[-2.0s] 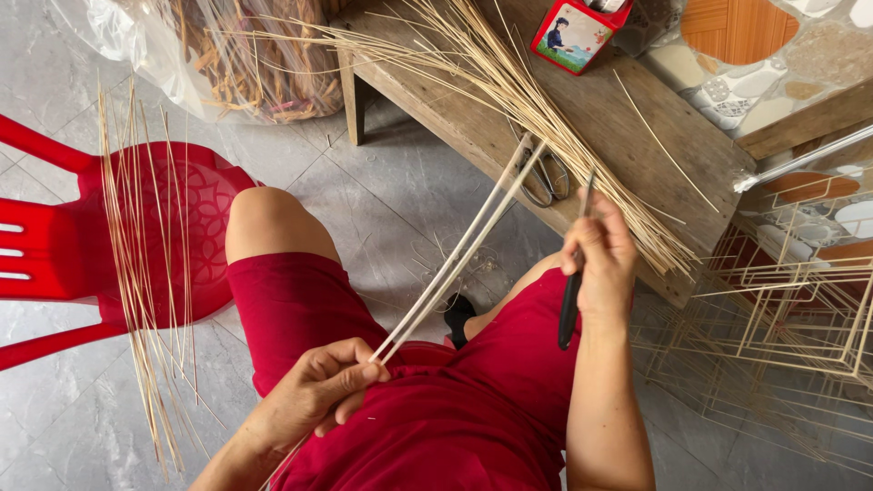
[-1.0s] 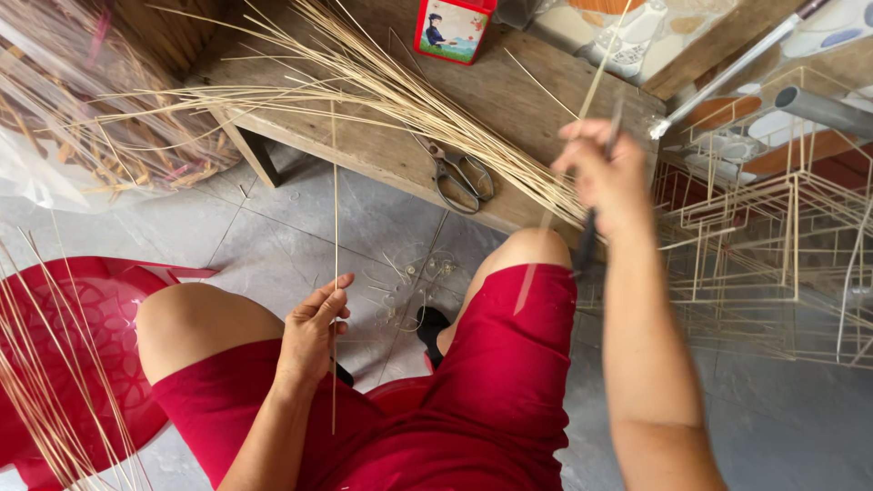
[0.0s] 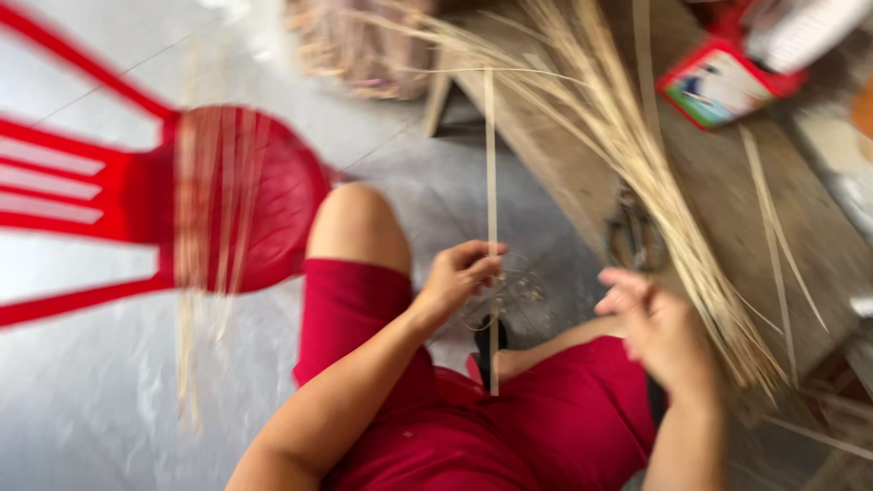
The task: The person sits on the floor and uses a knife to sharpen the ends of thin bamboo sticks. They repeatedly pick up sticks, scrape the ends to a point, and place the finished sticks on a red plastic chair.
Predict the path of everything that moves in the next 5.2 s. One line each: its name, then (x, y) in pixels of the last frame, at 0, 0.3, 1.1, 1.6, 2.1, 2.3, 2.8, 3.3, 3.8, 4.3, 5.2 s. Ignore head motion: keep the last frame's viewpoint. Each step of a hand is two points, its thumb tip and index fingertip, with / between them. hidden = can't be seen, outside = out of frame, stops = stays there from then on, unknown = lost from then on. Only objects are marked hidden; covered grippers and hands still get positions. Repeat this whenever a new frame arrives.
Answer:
black-handled knife: (652, 371) (545, 397) (560, 384) (536, 427) (543, 436) (543, 437) (538, 434) (537, 434) (538, 433) stops
short thin bamboo stick: (492, 232) (495, 229) (516, 301) (520, 334) (538, 347) (539, 348) (536, 345) (534, 346) (534, 345) stops
left hand: (493, 260)/(501, 250) (504, 247)/(510, 244) (507, 315)/(526, 292) (511, 349)/(533, 317) (526, 361)/(545, 338) (528, 362)/(544, 339) (522, 360)/(539, 339) (522, 360)/(538, 341) (512, 352)/(542, 336) stops
right hand: (623, 295)/(611, 284) (511, 335)/(505, 347) (590, 331)/(538, 308) (543, 393)/(544, 327) (564, 401)/(554, 340) (563, 402)/(550, 345) (557, 398)/(547, 344) (554, 400)/(543, 345) (553, 401)/(541, 349) (555, 396)/(542, 352) (560, 390)/(546, 358)

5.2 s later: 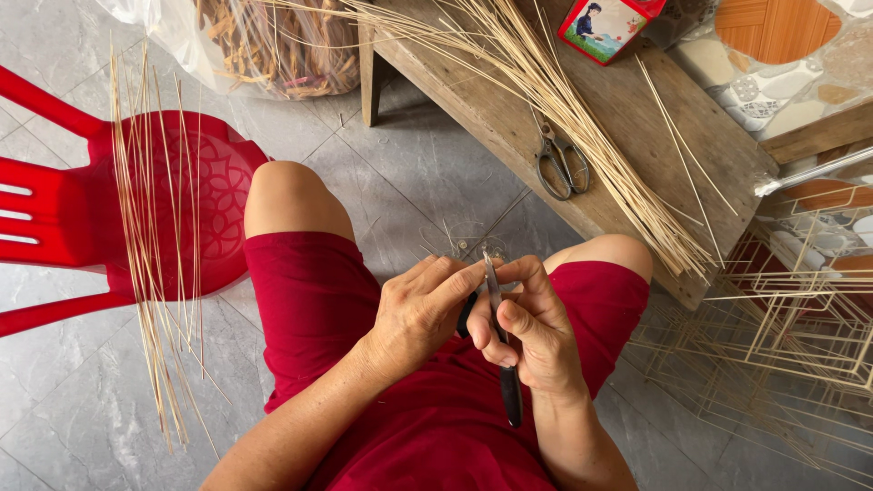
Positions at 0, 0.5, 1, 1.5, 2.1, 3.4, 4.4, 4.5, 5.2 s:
black-handled knife: (502, 341) (501, 341) (499, 341) (502, 339) (493, 288) (493, 311) (679, 217) (680, 206) (526, 267)
short thin bamboo stick: (488, 266) (488, 269) (487, 275) (483, 271) (444, 296) (478, 146) (426, 151) (434, 151) (531, 195)
thin bamboo sliver: hidden hidden hidden hidden (514, 241) (501, 258) (657, 165) (659, 153) hidden
left hand: (468, 288)/(488, 260) (466, 288)/(485, 261) (476, 288)/(485, 261) (450, 281)/(455, 245) (400, 332)/(391, 357) (416, 295)/(425, 287) (396, 312)/(400, 295) (403, 310)/(406, 295) (238, 262)/(234, 240)
right hand: (513, 303)/(497, 278) (508, 303)/(489, 271) (506, 293)/(488, 273) (490, 283)/(480, 268) (474, 283)/(486, 260) (477, 269)/(464, 275) (660, 215)/(662, 213) (658, 201)/(660, 198) (504, 227)/(497, 231)

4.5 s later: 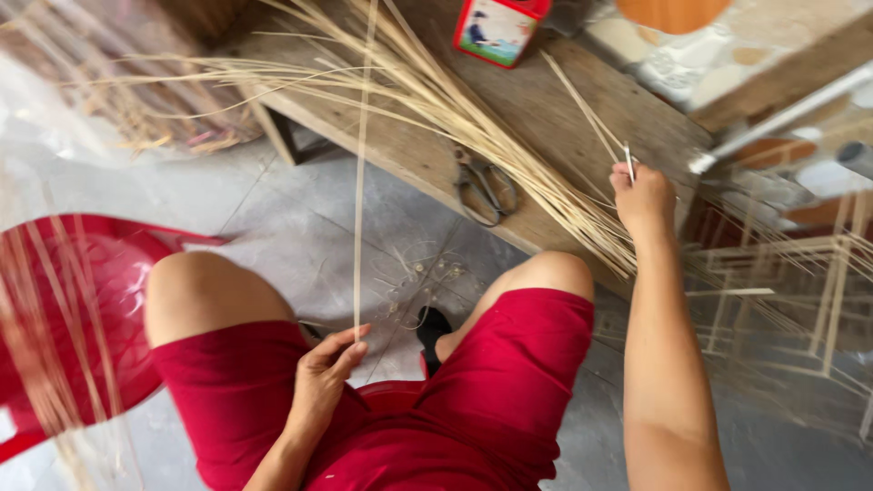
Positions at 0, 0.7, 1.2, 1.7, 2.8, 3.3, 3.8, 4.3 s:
black-handled knife: (632, 175) (477, 281) (473, 281) (471, 281) (398, 329) (585, 282) (701, 254) (596, 214)
short thin bamboo stick: (362, 170) (466, 206) (461, 188) (459, 184) hidden hidden hidden hidden
small bunch of bamboo sticks: (75, 314) (75, 314) (102, 274) (107, 272) (324, 188) (548, 211) (641, 148) (639, 155)
left hand: (365, 346)/(366, 328) (162, 350)/(147, 330) (171, 331)/(143, 338) (152, 301)/(148, 302) (355, 240)/(362, 238) (440, 265)/(439, 226) (402, 253)/(400, 231) (410, 255)/(409, 238)
right hand: (609, 173)/(610, 169) (446, 244)/(441, 248) (442, 246)/(439, 245) (439, 248)/(436, 247) (360, 297)/(353, 295) (547, 247)/(551, 254) (657, 200)/(661, 204) (547, 174)/(545, 161)

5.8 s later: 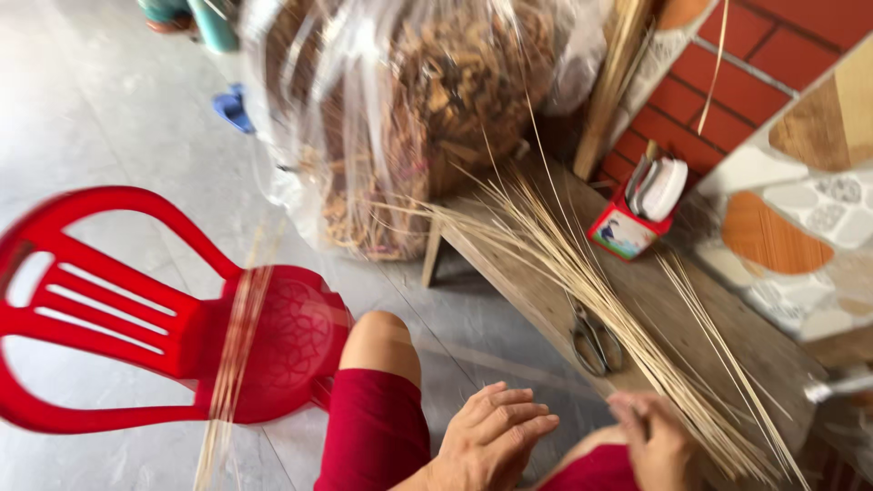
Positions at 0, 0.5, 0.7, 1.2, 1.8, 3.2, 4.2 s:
black-handled knife: (641, 434) (642, 469) (580, 460) outside outside outside (611, 479)
long thin bamboo stick: (505, 368) (498, 399) (463, 421) (527, 455) (554, 465) outside outside
left hand: (526, 428)/(545, 415) (459, 438)/(468, 433) (442, 445)/(454, 447) outside outside outside outside
right hand: (620, 405)/(622, 399) (593, 437)/(585, 405) (563, 460)/(549, 428) outside/(524, 459) outside/(514, 472) (558, 481)/(551, 460) (606, 440)/(599, 424)

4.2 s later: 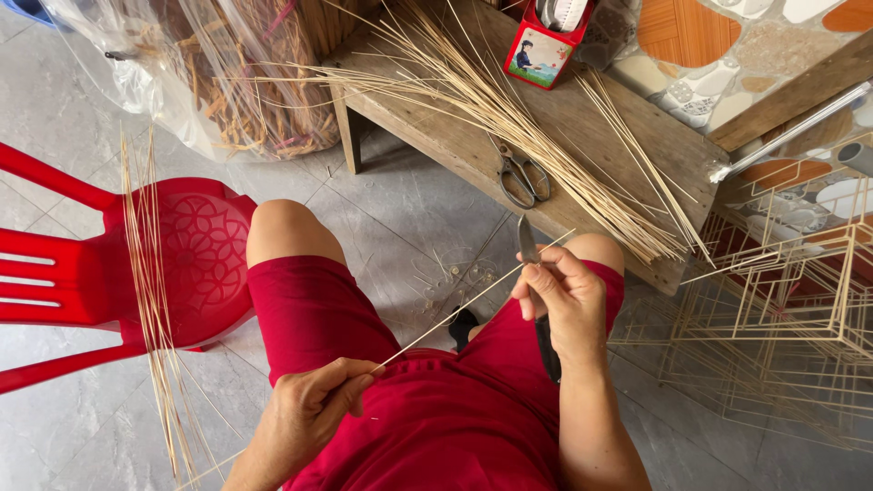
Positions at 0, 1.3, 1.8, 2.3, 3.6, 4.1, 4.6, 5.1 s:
black-handled knife: (537, 300) (450, 341) (509, 320) (503, 320) (491, 316) (470, 323) (484, 317) (467, 305)
long thin bamboo stick: (389, 361) (307, 271) (494, 256) (500, 253) (452, 291) (448, 291) (420, 304) (415, 303)
left hand: (365, 381)/(377, 368) (307, 273)/(315, 255) (352, 321)/(367, 296) (391, 313)/(406, 299) (367, 357)/(375, 336) (395, 341)/(404, 325) (375, 347)/(383, 335) (397, 328)/(405, 319)
right hand: (528, 267)/(521, 256) (444, 333)/(426, 274) (503, 287)/(486, 249) (492, 293)/(482, 251) (477, 290)/(465, 275) (455, 301)/(445, 282) (466, 283)/(452, 267) (455, 286)/(440, 271)

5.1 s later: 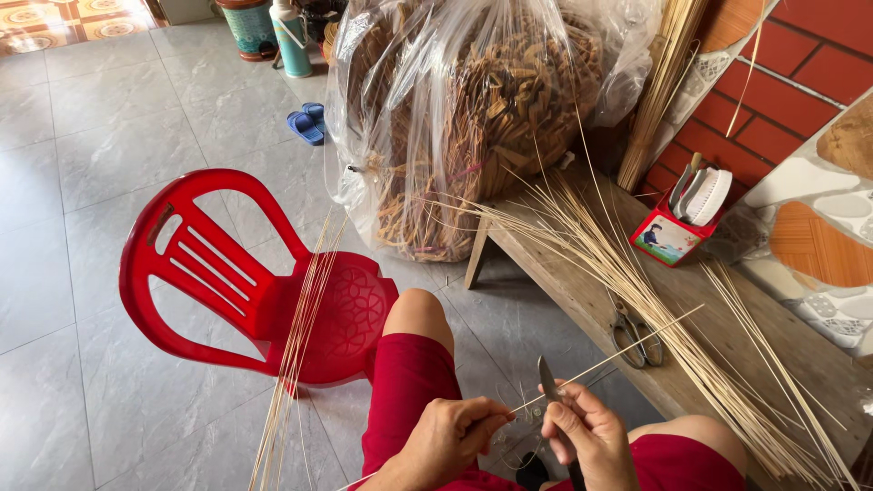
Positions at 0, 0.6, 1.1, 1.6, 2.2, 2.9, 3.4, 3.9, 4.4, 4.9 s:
black-handled knife: (562, 430) (559, 430) (593, 401) (606, 396) (560, 415) (593, 415) (563, 432) (506, 450) (683, 384) (728, 381)
long thin bamboo stick: (518, 408) (483, 411) (477, 410) (447, 421) (462, 425) (377, 374) (289, 324) hidden hidden hidden
left hand: (503, 421)/(510, 417) (500, 414)/(507, 410) (477, 417)/(484, 407) (454, 424)/(463, 414) (488, 411)/(489, 410) (375, 364)/(381, 355) (278, 349)/(281, 327) (354, 313)/(354, 297) (433, 383)/(436, 371) (425, 357)/(429, 356)
right hand: (555, 406)/(543, 389) (545, 404)/(536, 388) (581, 377)/(571, 366) (605, 365)/(596, 358) (559, 400)/(542, 371) (607, 371)/(594, 373) (565, 391)/(552, 389) (488, 446)/(476, 432) (669, 373)/(670, 362) (677, 359)/(681, 347)

